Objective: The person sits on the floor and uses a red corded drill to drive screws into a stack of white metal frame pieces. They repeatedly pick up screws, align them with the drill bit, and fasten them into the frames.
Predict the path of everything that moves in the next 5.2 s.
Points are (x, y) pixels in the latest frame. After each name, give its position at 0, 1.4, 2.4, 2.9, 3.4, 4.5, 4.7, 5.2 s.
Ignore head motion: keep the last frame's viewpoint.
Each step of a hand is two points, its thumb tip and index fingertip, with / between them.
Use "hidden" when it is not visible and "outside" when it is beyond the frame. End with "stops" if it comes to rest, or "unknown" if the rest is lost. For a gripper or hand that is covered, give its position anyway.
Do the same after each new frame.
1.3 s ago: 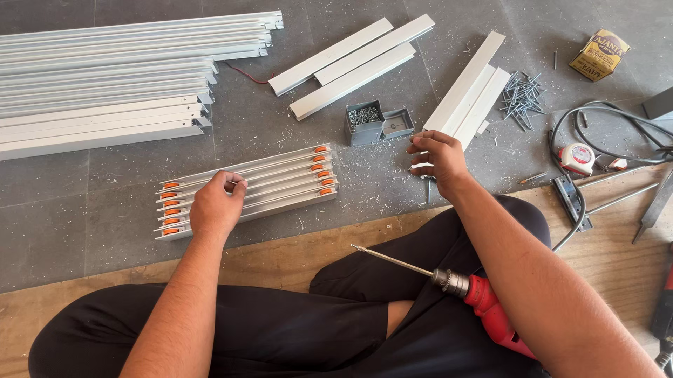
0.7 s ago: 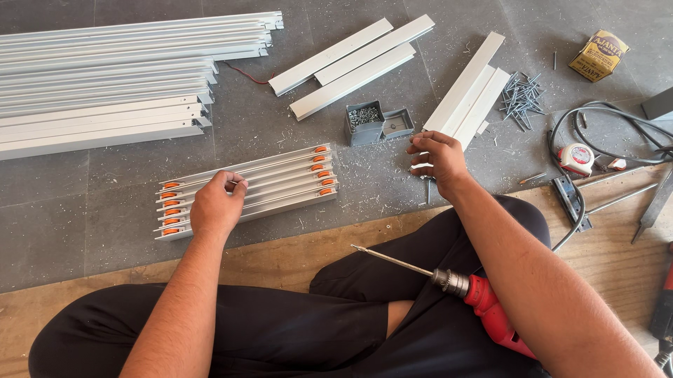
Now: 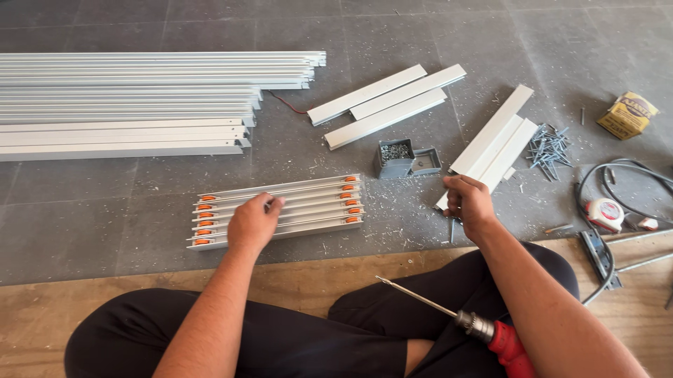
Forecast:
red corded drill: (512, 351) (512, 351) (527, 346) (457, 146) (379, 147) (356, 176) (349, 175) (345, 184)
left hand: (284, 200)/(275, 205) (349, 233)/(335, 196) (365, 235)/(378, 231) (333, 243)/(321, 170) (332, 242)/(324, 179) stops
right hand: (448, 180)/(447, 188) (492, 203)/(503, 154) (493, 275)/(483, 258) (514, 189)/(485, 122) (422, 189)/(394, 138) (372, 210)/(365, 174) (369, 210)/(359, 177) (378, 215)/(362, 189)

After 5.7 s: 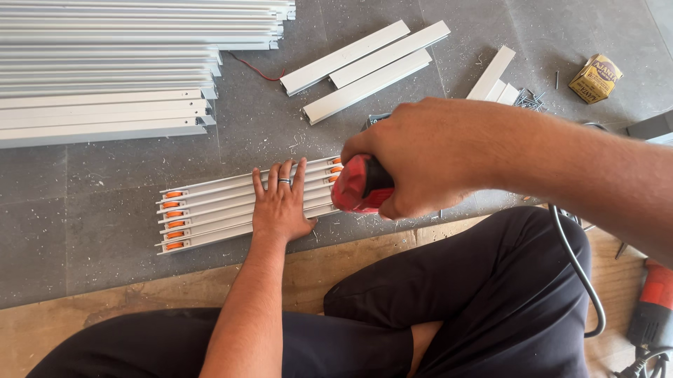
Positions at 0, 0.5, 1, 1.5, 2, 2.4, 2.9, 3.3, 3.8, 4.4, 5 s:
red corded drill: (361, 185) (353, 206) (486, 111) (429, 120) (430, 117) (431, 113) (424, 121) (401, 150) (405, 157) (465, 140) (442, 135)
small metal screw: hidden hidden hidden hidden hidden hidden hidden (243, 113) (242, 149) (315, 176) hidden
left hand: (313, 228)/(301, 160) (312, 228)/(300, 159) (320, 232)/(297, 163) (316, 209)/(292, 170) (349, 152)/(348, 140) (366, 135)/(365, 134) (325, 109)/(322, 103) (239, 113)/(242, 115) (238, 146)/(239, 150) (315, 175)/(314, 175) (338, 218)/(339, 174)
right hand: (395, 218)/(370, 181) (399, 223)/(359, 198) (524, 126)/(495, 97) (458, 130)/(427, 124) (460, 125)/(426, 122) (461, 123)/(426, 120) (456, 130)/(422, 122) (429, 157)/(399, 145) (432, 172)/(408, 140) (500, 171)/(474, 112) (466, 167)/(429, 118)

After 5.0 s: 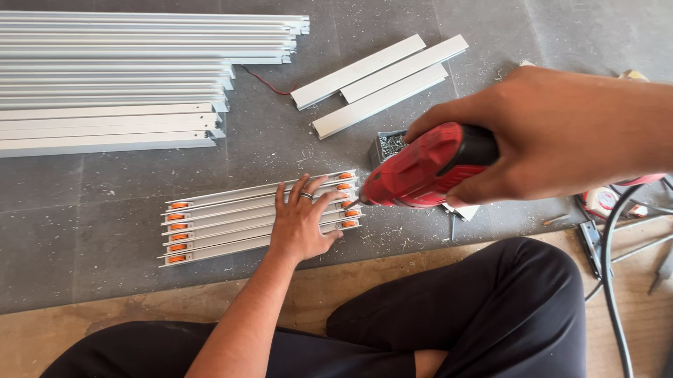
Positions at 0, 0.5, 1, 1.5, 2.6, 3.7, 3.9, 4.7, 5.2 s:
red corded drill: (431, 168) (402, 182) (396, 185) (380, 190) (362, 198) (362, 200) (364, 202) (478, 108) (469, 152)
left hand: (338, 238)/(340, 193) (338, 236)/(339, 210) (339, 235)/(340, 212) (336, 234)/(334, 193) (336, 233)/(327, 174) (336, 233)/(326, 173) (337, 233)/(326, 173) (340, 237)/(320, 174) (309, 184)/(295, 160)
right hand: (454, 205)/(420, 148) (428, 216)/(395, 164) (420, 220)/(390, 179) (415, 219)/(383, 185) (398, 228)/(354, 189) (404, 225)/(354, 192) (406, 225)/(359, 197) (483, 139)/(464, 77) (498, 163)/(479, 141)

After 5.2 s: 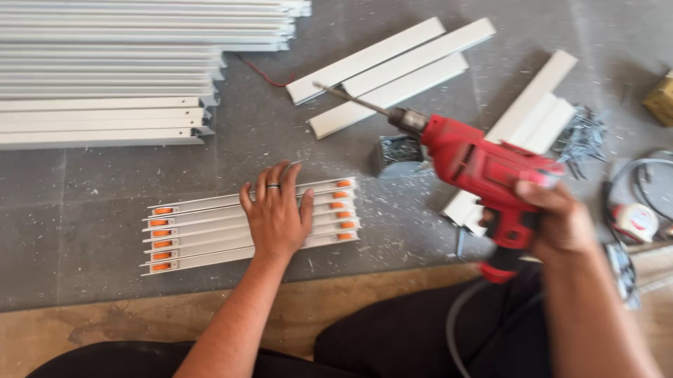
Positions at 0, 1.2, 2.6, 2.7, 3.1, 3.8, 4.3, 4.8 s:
red corded drill: (489, 170) (401, 243) (373, 247) (377, 259) (498, 130) (485, 148) (472, 149) (426, 181)
left hand: (310, 192)/(296, 166) (318, 185)/(307, 182) (321, 186)/(310, 181) (320, 186)/(308, 182) (319, 185)/(309, 178) (391, 154)/(396, 146) (353, 120)/(349, 111) (255, 128)/(261, 128)
right hand: (523, 188)/(502, 157) (428, 290)/(365, 212) (404, 286)/(335, 221) (438, 282)/(343, 235) (539, 192)/(504, 86) (518, 165)/(483, 152) (505, 167)/(467, 154) (455, 193)/(433, 171)

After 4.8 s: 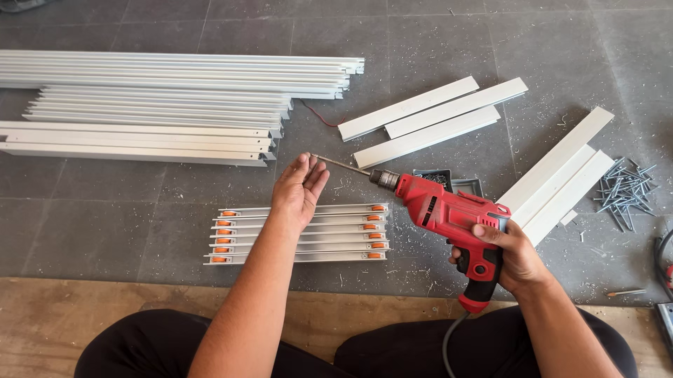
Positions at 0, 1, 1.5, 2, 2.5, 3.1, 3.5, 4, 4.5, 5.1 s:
red corded drill: (452, 215) (524, 237) (491, 211) (451, 213) (439, 213) (427, 212) (383, 207) (377, 198) (383, 202) (382, 202)
small metal screw: (310, 154) (351, 202) hidden hidden hidden hidden hidden hidden hidden hidden
left hand: (304, 159)/(309, 159) (345, 196)/(351, 198) (388, 271)/(382, 201) (385, 268)/(390, 220) (387, 267)/(391, 219) (388, 268)/(389, 215) (389, 264)/(386, 225) stops
right hand: (478, 229)/(461, 207) (557, 277)/(550, 213) (498, 247)/(495, 176) (464, 248)/(458, 184) (448, 246)/(435, 187) (442, 245)/(432, 193) (391, 232)/(399, 215) (414, 230)/(396, 193) (416, 231)/(402, 202) (421, 231)/(400, 198)

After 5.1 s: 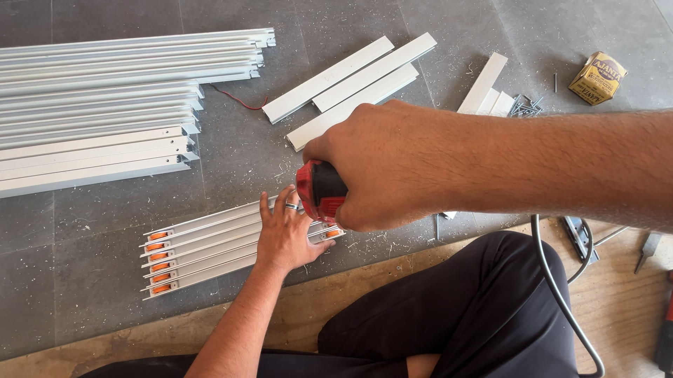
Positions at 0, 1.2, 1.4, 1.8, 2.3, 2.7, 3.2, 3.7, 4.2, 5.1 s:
red corded drill: (320, 190) (325, 197) (324, 196) (322, 198) (324, 200) (326, 200) (326, 200) (323, 204) (324, 208) (319, 210)
left hand: (332, 247)/(318, 209) (329, 246)/(307, 191) stops
right hand: (365, 211)/(336, 182) (351, 236)/(333, 191) (345, 238)/(328, 187) (347, 237)/(325, 189) (349, 240)/(328, 188) (355, 237)/(329, 192) (356, 239)/(328, 189) (354, 238)/(331, 195) (351, 246)/(328, 198) (347, 244)/(324, 202)

